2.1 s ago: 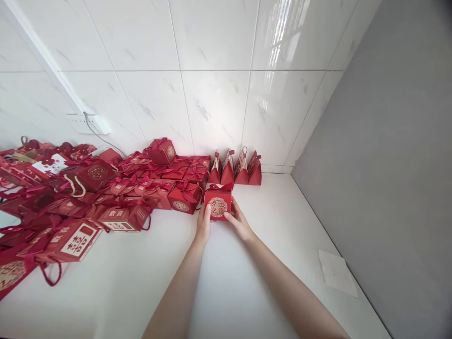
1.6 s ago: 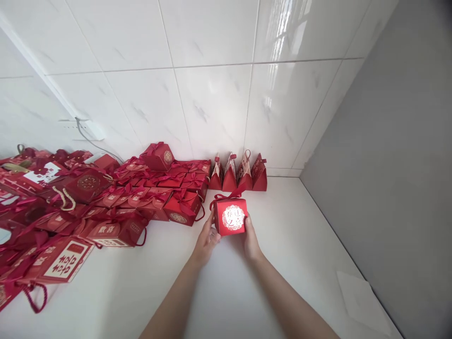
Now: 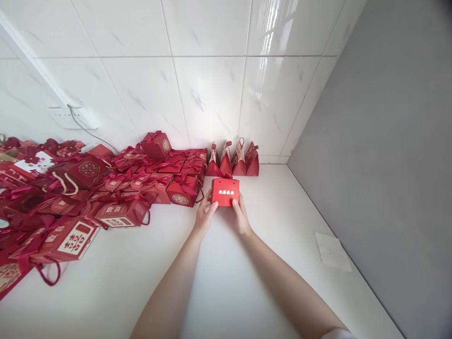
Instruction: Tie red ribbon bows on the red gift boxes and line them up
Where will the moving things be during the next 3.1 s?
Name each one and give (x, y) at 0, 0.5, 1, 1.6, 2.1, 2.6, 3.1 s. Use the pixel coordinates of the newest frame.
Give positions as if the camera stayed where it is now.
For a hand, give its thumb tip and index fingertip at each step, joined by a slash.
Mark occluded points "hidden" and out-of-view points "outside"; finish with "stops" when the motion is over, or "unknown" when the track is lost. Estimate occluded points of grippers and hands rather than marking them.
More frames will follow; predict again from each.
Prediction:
red gift box with round gold emblem: (225, 192) (221, 193) (221, 191) (216, 191) (220, 195) (226, 193) (226, 199)
left hand: (216, 201)/(212, 188) (210, 202)/(211, 191) (215, 202)/(205, 188) (197, 195)/(221, 196) (201, 196)/(226, 202) (219, 206)/(214, 189) (216, 208)/(216, 192)
right hand: (234, 199)/(235, 185) (232, 203)/(237, 186) (221, 208)/(238, 187) (229, 204)/(234, 187) (231, 198)/(237, 186) (243, 192)/(234, 189) (243, 192)/(230, 192)

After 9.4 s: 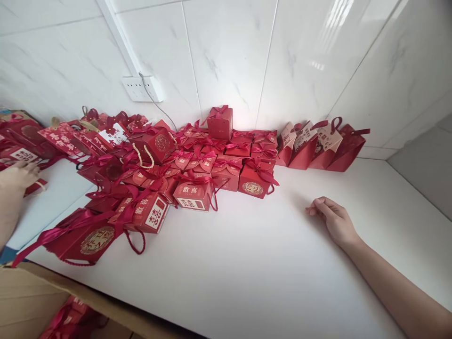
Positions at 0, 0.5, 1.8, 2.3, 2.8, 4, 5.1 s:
red gift box with double-happiness label: (194, 194) (194, 194) (308, 205) (317, 204) (317, 206) (309, 214) (324, 218)
right hand: (316, 200)/(314, 210) (322, 198)/(317, 207) (351, 188)/(338, 193) (335, 249)/(313, 229) (344, 268)/(306, 222) (361, 257)/(356, 270) (364, 213)/(364, 223)

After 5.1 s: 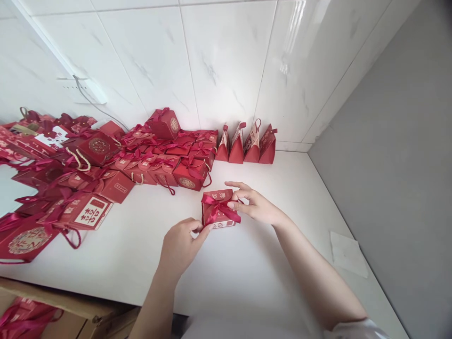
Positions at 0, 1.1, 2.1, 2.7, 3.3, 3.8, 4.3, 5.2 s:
red gift box with double-happiness label: (218, 209) (225, 216) (224, 215) (226, 214) (233, 212) (231, 212) (235, 217) (236, 216)
left hand: (212, 226)/(201, 240) (197, 218)/(204, 223) (200, 220)/(201, 227) (210, 196)/(209, 190) (214, 204)/(215, 195) (221, 205)/(222, 197) (220, 203)/(220, 197) (224, 201)/(225, 209)
right hand: (230, 204)/(234, 211) (234, 204)/(239, 212) (235, 202)/(231, 209) (239, 201)/(237, 207) (241, 189)/(239, 202) (244, 209)/(249, 209) (249, 198)/(250, 206) unknown

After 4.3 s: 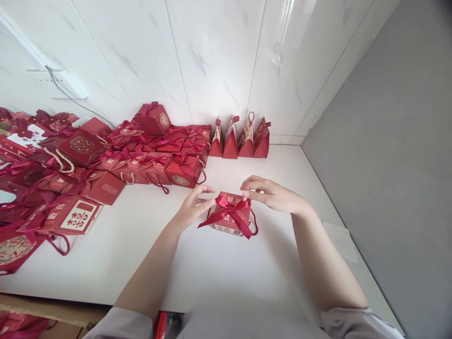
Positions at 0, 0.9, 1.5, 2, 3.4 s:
left hand: (215, 200)/(215, 194) (219, 198)/(220, 206) (217, 197)/(220, 203) (216, 195)/(221, 199) (201, 220)/(198, 223)

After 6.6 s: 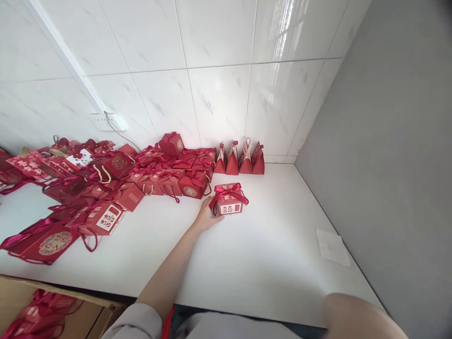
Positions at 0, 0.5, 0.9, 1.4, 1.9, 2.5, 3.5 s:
left hand: (224, 216)/(220, 195) (224, 214)/(221, 196) (226, 214)/(222, 193) (228, 214)/(226, 194) (220, 195)/(225, 191) stops

